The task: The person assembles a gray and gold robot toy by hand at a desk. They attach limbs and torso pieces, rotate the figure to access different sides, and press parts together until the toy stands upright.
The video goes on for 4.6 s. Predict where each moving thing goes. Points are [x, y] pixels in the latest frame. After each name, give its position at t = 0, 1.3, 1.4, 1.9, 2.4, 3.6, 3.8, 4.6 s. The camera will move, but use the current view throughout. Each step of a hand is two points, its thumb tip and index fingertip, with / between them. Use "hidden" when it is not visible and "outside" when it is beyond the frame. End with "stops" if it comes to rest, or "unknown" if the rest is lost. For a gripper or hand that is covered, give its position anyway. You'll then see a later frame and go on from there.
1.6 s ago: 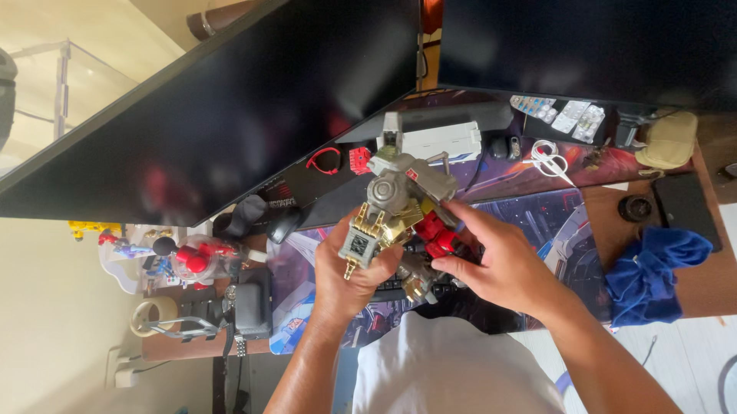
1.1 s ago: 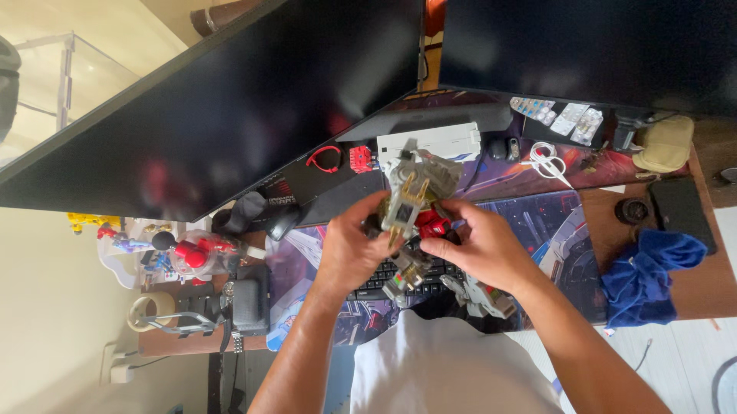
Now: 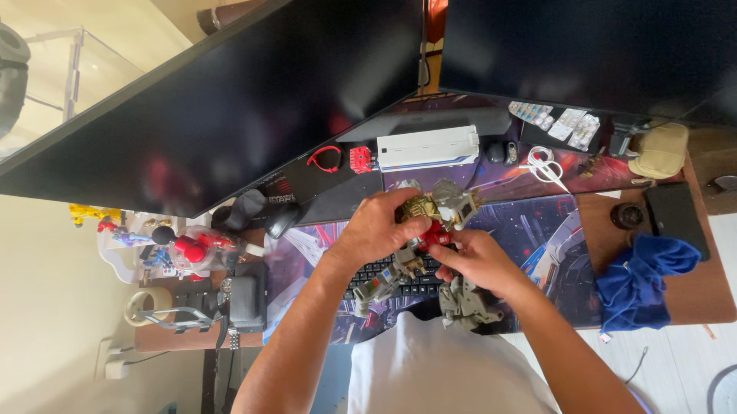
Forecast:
gray and gold dinosaur robot toy: [426, 238] [459, 225] [462, 226] [490, 211] [496, 211] [480, 226] [481, 232] [461, 243]
left hand: [428, 224]/[419, 194] [435, 278]/[443, 271] [443, 279]/[433, 270] [456, 258]/[424, 199] [439, 283]/[426, 241] [413, 265]/[408, 208] [420, 271]/[420, 225] [414, 278]/[411, 228]
right hand: [433, 250]/[430, 250] [458, 260]/[470, 230] [466, 258]/[479, 229] [489, 236]/[508, 207] [501, 243]/[519, 207] [508, 261]/[499, 217] [496, 261]/[502, 214] [458, 269]/[475, 232]

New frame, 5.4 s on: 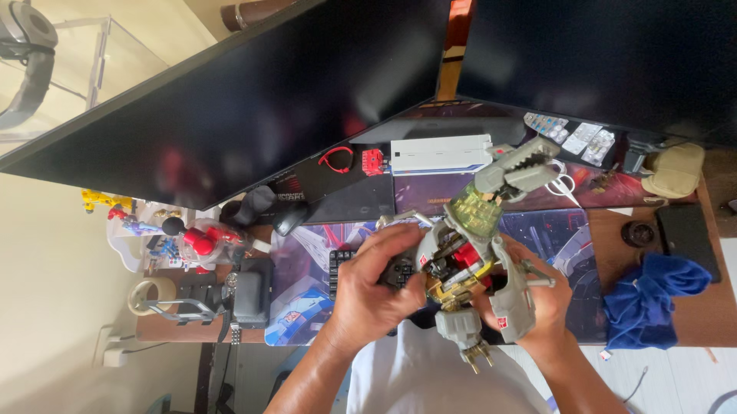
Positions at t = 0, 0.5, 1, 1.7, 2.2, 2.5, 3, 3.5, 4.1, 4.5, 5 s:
gray and gold dinosaur robot toy: [468, 262] [468, 281] [445, 294] [453, 298] [440, 273] [459, 259] [467, 250] [462, 245] [474, 242] [469, 257] [456, 264]
left hand: [417, 276]/[412, 233] [444, 310]/[427, 262] [438, 340]/[430, 260] [453, 351]/[441, 286] [464, 334]/[414, 256] [469, 304]/[421, 242] [467, 294]/[432, 237] [463, 281]/[435, 229] [474, 287]/[441, 223] [464, 279]/[442, 245] [455, 279]/[427, 250]
right hand: [471, 283]/[492, 237] [465, 292]/[485, 255] [466, 351]/[450, 276] [453, 350]/[460, 276] [494, 316]/[508, 234] [479, 307]/[513, 235] [484, 286]/[509, 225] [481, 273]/[503, 237] [474, 278]/[497, 241] [495, 287]/[496, 255] [455, 310]/[477, 259]

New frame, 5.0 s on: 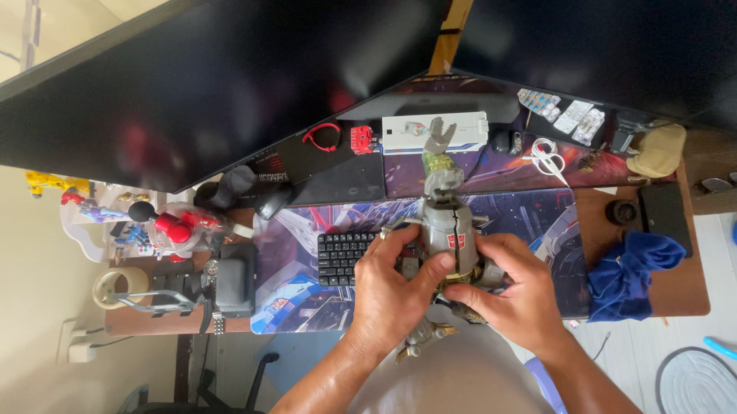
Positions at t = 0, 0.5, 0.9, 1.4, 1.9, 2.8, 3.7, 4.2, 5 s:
gray and gold dinosaur robot toy: [448, 244] [444, 241] [432, 237] [440, 252] [453, 256] [466, 263] [466, 235] stops
left hand: [449, 259]/[418, 230] [459, 263]/[423, 235] [430, 231]/[420, 219] [427, 246]/[431, 230] [444, 262]/[447, 241] [467, 287]/[461, 244] [481, 265]/[437, 209] [486, 257]/[444, 214] [486, 257]/[442, 214]
right hand: [447, 290]/[469, 238] [461, 290]/[485, 219] [477, 241]/[467, 192] [447, 286]/[445, 216] [460, 300]/[459, 224] [478, 318]/[463, 247] [494, 240]/[494, 200] [521, 228]/[486, 208] [494, 251]/[501, 207]

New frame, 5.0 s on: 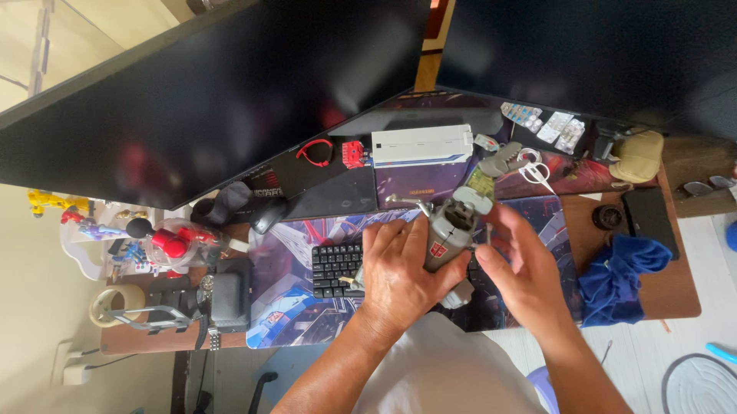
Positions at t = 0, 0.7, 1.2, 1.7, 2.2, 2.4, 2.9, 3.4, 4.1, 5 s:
gray and gold dinosaur robot toy: [447, 241] [460, 267] [453, 254] [443, 257] [455, 269] [453, 268] [457, 265] [457, 284] [452, 289] [454, 295]
left hand: [469, 257]/[425, 218] [478, 292]/[452, 268] [462, 272]/[431, 236] [468, 232]/[421, 188] [461, 237]/[452, 204] [458, 234]/[451, 216] [447, 239]/[446, 214] [456, 256]/[469, 212] [449, 280]/[440, 232] [452, 301]/[449, 244]
right hand: [478, 253]/[484, 211] [481, 281]/[457, 239] [451, 293]/[453, 230] [444, 276]/[449, 226] [467, 278]/[450, 229] [471, 272]/[450, 226] [475, 271]/[453, 223] [502, 246]/[445, 248] [479, 243]/[455, 250] [451, 319]/[441, 256]

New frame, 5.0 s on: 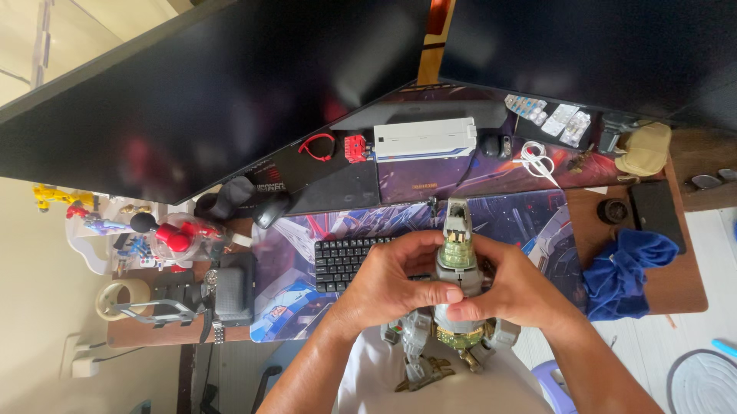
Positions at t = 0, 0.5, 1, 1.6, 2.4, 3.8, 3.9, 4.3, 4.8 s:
gray and gold dinosaur robot toy: [457, 290] [459, 287] [461, 290] [458, 294] [460, 304] [452, 309] [458, 308] stops
left hand: [456, 297]/[453, 239] [453, 294]/[436, 249] [462, 297]/[460, 262] [452, 294]/[453, 284] [466, 272]/[458, 249] [463, 277]/[453, 255] [461, 286]/[450, 254] [458, 298]/[452, 274] [458, 294]/[463, 271]
right hand: [454, 314]/[445, 250] [457, 310]/[483, 243] [469, 308]/[488, 270] [455, 309]/[469, 285] [465, 319]/[492, 289] [442, 318]/[472, 255] [451, 316]/[485, 260] [464, 312]/[497, 295] [462, 314]/[469, 266]

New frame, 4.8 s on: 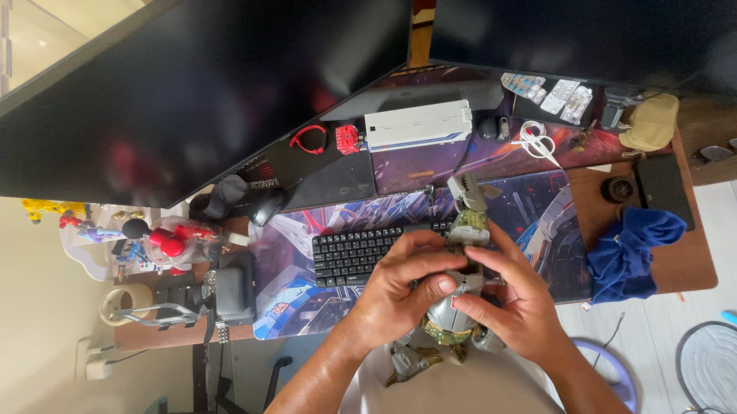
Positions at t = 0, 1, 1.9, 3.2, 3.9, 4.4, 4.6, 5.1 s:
gray and gold dinosaur robot toy: [456, 293] [448, 299] [448, 297] [455, 291] [453, 285] [449, 280] [445, 277] [451, 283]
left hand: [455, 285]/[459, 261] [447, 330]/[451, 299] [450, 319]/[457, 292] [450, 308]/[451, 280] [449, 290]/[438, 277] [449, 279]/[440, 257] [443, 269]/[435, 247] [448, 282]/[437, 256]
right hand: [461, 304]/[466, 255] [449, 328]/[454, 298] [446, 323]/[444, 295] [479, 319]/[489, 287] [484, 304]/[477, 250] [449, 294]/[450, 233] [455, 288]/[450, 232] [466, 300]/[454, 238]

